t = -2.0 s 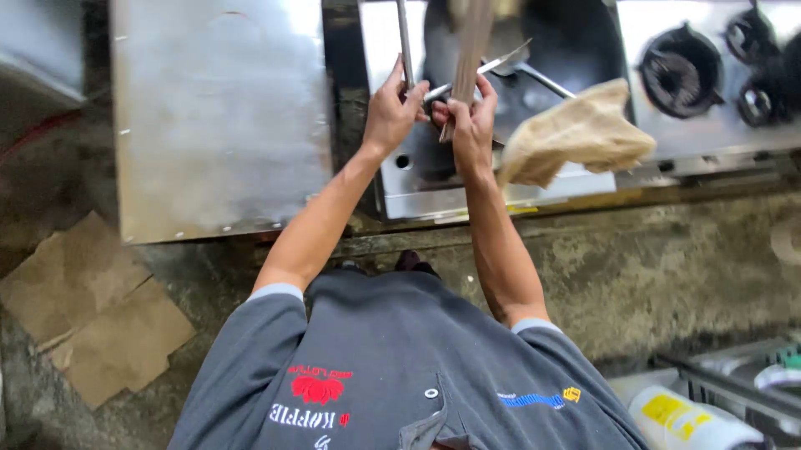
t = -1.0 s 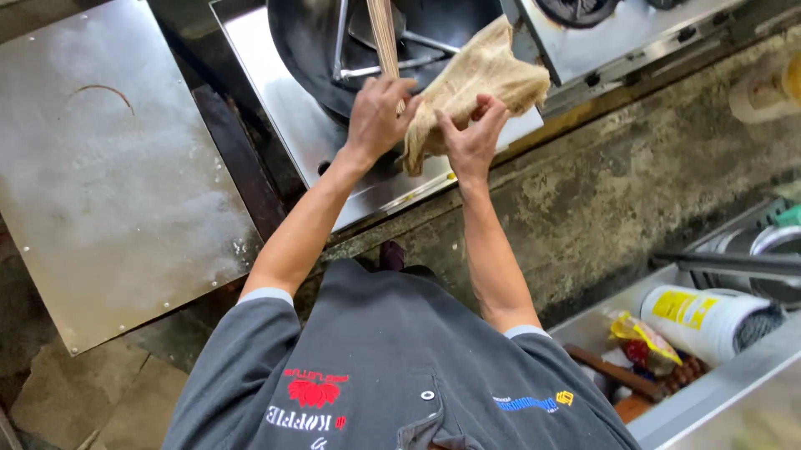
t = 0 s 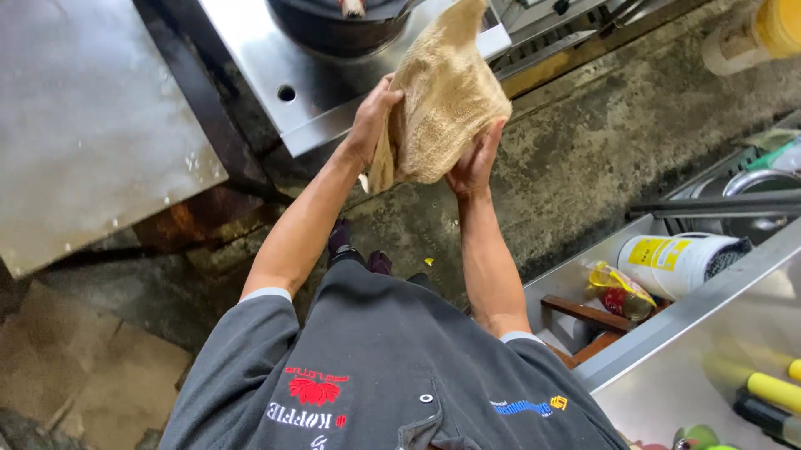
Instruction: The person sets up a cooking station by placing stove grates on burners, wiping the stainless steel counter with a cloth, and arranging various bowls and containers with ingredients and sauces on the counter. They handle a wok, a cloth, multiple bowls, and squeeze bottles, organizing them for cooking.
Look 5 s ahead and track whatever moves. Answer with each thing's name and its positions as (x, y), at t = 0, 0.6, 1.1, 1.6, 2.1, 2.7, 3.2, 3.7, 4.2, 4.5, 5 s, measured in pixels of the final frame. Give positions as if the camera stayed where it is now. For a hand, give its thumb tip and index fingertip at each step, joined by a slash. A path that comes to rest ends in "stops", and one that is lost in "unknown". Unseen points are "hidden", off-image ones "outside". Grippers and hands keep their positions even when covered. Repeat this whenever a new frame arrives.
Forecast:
tan cloth: (441, 103) (304, 164) (160, 155) (177, 138) (105, 81) (95, 99) (32, 30) (93, 171) (116, 170) (188, 165) (90, 73)
left hand: (398, 97)/(408, 83) (240, 158)/(226, 158) (91, 178)/(53, 169) (86, 136)/(69, 117) outside outside outside outside outside (24, 158)/outside outside
right hand: (505, 121)/(470, 88) (320, 194)/(329, 142) (153, 185)/(123, 127) (103, 150)/(79, 103) (17, 77)/outside (12, 107)/outside outside (15, 206)/outside (45, 187)/outside (115, 192)/(86, 167) outside

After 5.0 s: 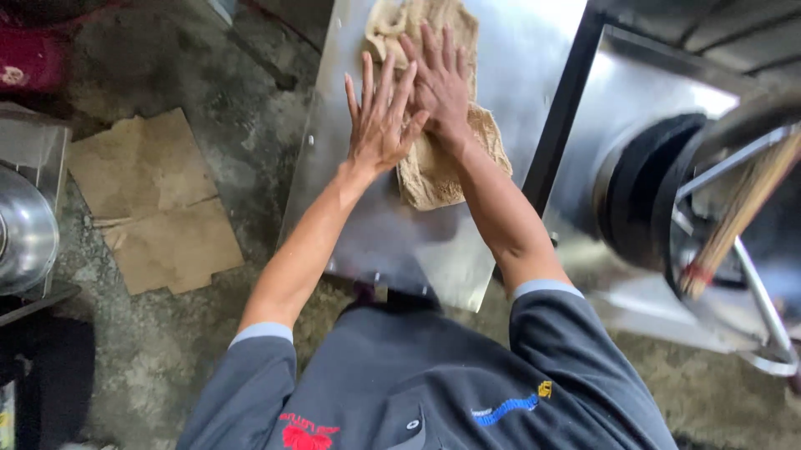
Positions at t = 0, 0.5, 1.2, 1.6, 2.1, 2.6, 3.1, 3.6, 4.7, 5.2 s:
tan cloth: (438, 106) (513, 107) (441, 59) (497, 125) (351, 203) (464, 275) (581, 365) (574, 405) (721, 321) (727, 325)
left hand: (426, 114)/(410, 63) (401, 93)/(385, 43) (405, 77)/(382, 25) (381, 117)/(365, 68) (289, 204)/(275, 160) (405, 259)/(401, 215) (559, 384)/(559, 355) (607, 402)/(609, 386) (757, 303)/(800, 281) (787, 368)/(794, 328)
right hand: (403, 72)/(404, 32) (507, 59)/(534, 28) (406, 3)/outside (487, 77)/(513, 48) (319, 185)/(343, 157) (451, 284)/(468, 263) (544, 381)/(572, 379) (634, 427)/(648, 432) outside outside

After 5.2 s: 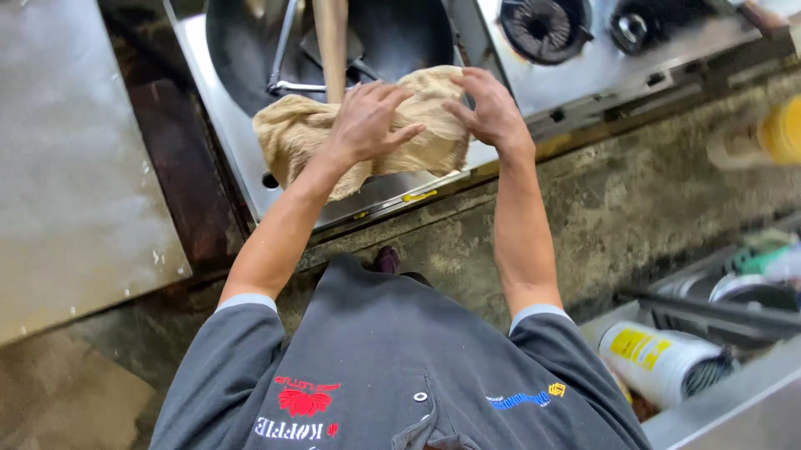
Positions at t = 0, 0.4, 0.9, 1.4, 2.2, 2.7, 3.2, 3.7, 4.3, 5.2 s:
left hand: (424, 128)/(409, 94) (499, 229)/(536, 201) outside outside outside outside outside outside outside (651, 422)/(635, 436)
right hand: (446, 101)/(457, 81) (537, 211)/(535, 219) outside outside outside outside outside outside outside outside

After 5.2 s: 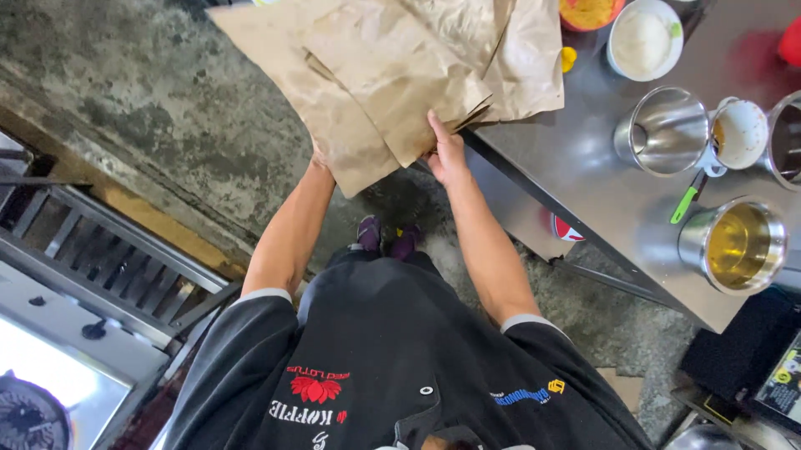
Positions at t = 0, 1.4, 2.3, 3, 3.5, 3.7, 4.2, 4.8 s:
brown paper sheets: (394, 75) (449, 56) (473, 59) (618, 175) (740, 305) (752, 351) outside outside
left hand: (336, 89)/(363, 81) (423, 143)/(450, 77) (442, 103)/(450, 100) (588, 193)/(619, 186) (683, 338)/(746, 335) (668, 374)/(740, 393) (760, 436)/outside outside
right hand: (432, 117)/(424, 119) (487, 109)/(483, 109) (453, 140)/(486, 88) (604, 231)/(646, 211) (685, 352)/(714, 326) (707, 379)/(705, 356) (743, 428)/(754, 426) outside

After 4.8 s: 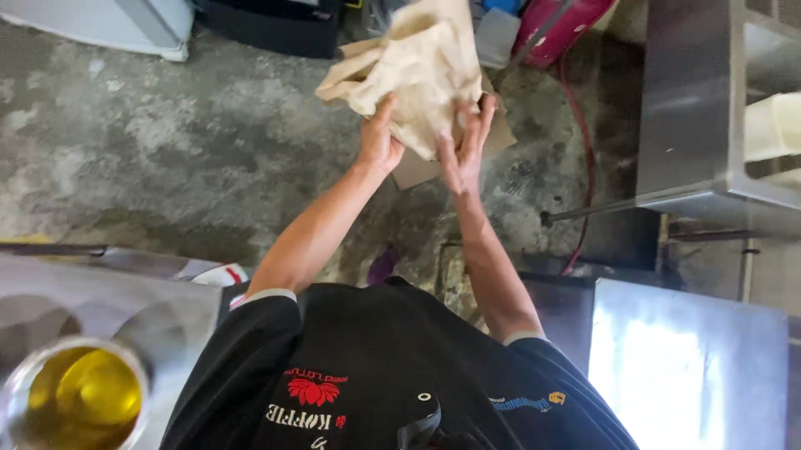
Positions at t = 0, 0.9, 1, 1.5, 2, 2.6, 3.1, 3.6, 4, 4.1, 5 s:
brown paper sheets: (413, 75) outside outside outside outside outside outside outside outside outside hidden
left hand: (391, 98)/(390, 84) outside outside outside outside outside outside outside outside outside (382, 276)/(367, 290)
right hand: (435, 135)/(468, 103) outside outside outside outside outside outside outside outside outside (345, 258)/(340, 259)

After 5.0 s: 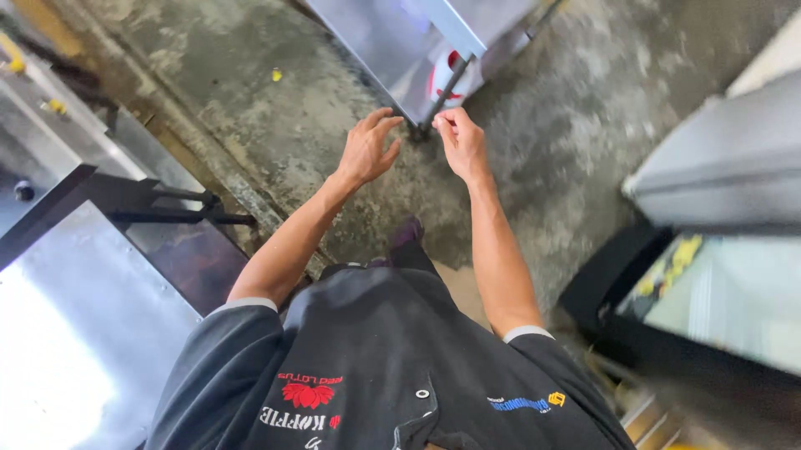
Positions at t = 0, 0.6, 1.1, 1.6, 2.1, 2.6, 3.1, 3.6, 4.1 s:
steel pot of yellow oil: hidden outside outside outside outside (380, 125) (242, 260) (58, 340) outside
left hand: (399, 141)/(400, 117) outside outside outside outside (437, 108)/(444, 125) (319, 283)/(319, 300) (148, 356)/(141, 376) (61, 379)/(46, 403)
right hand: (442, 117)/(442, 115) outside outside outside (444, 47)/(449, 52) (328, 159)/(334, 164) (190, 244)/(198, 251) (47, 280)/(53, 284) outside

